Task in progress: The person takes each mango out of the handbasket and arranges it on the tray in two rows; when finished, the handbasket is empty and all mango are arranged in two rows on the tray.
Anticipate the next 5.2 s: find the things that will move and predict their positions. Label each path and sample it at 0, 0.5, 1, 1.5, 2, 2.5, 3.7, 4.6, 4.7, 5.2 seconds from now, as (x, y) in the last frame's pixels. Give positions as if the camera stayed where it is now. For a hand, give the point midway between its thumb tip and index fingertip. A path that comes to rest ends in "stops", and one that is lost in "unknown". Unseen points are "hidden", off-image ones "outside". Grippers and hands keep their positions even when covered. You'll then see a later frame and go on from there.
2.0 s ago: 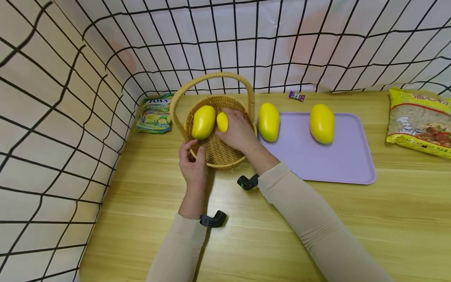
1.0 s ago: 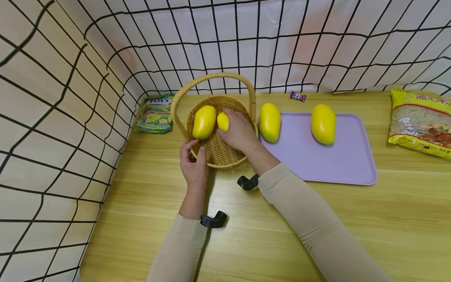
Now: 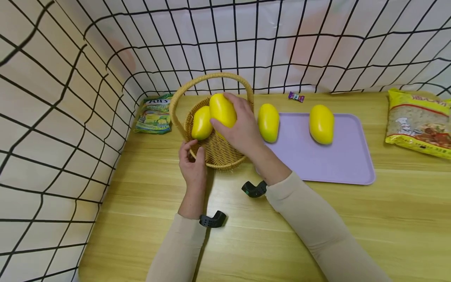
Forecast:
yellow mango: (223, 111) (239, 124) (262, 139) (276, 149) (275, 155) (270, 156) stops
right hand: (221, 106) (233, 121) (259, 128) (272, 135) (270, 142) (267, 141) (265, 143) (266, 139) (262, 142) (224, 141)

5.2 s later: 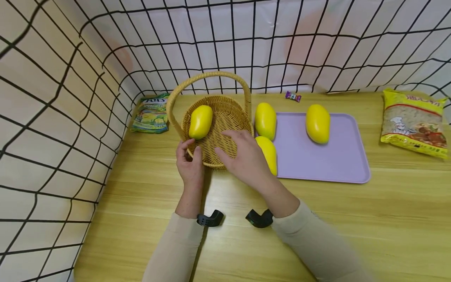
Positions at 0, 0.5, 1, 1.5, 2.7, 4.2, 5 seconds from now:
yellow mango: (201, 121) (201, 121) (200, 122) (199, 122) (199, 123) (201, 114) (226, 125)
right hand: (222, 141) (205, 116) (201, 111) (199, 111) (199, 114) (201, 108) (223, 120)

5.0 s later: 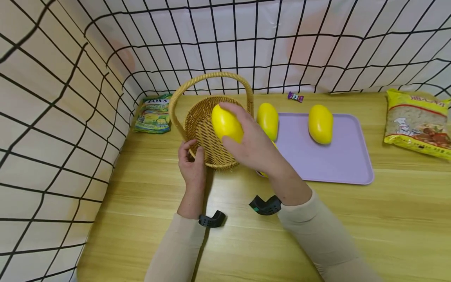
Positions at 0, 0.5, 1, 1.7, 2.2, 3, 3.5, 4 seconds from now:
yellow mango: (228, 125) (259, 128) (289, 139) (318, 148) (320, 157) stops
right hand: (225, 121) (253, 120) (284, 127) (314, 134) (318, 143) stops

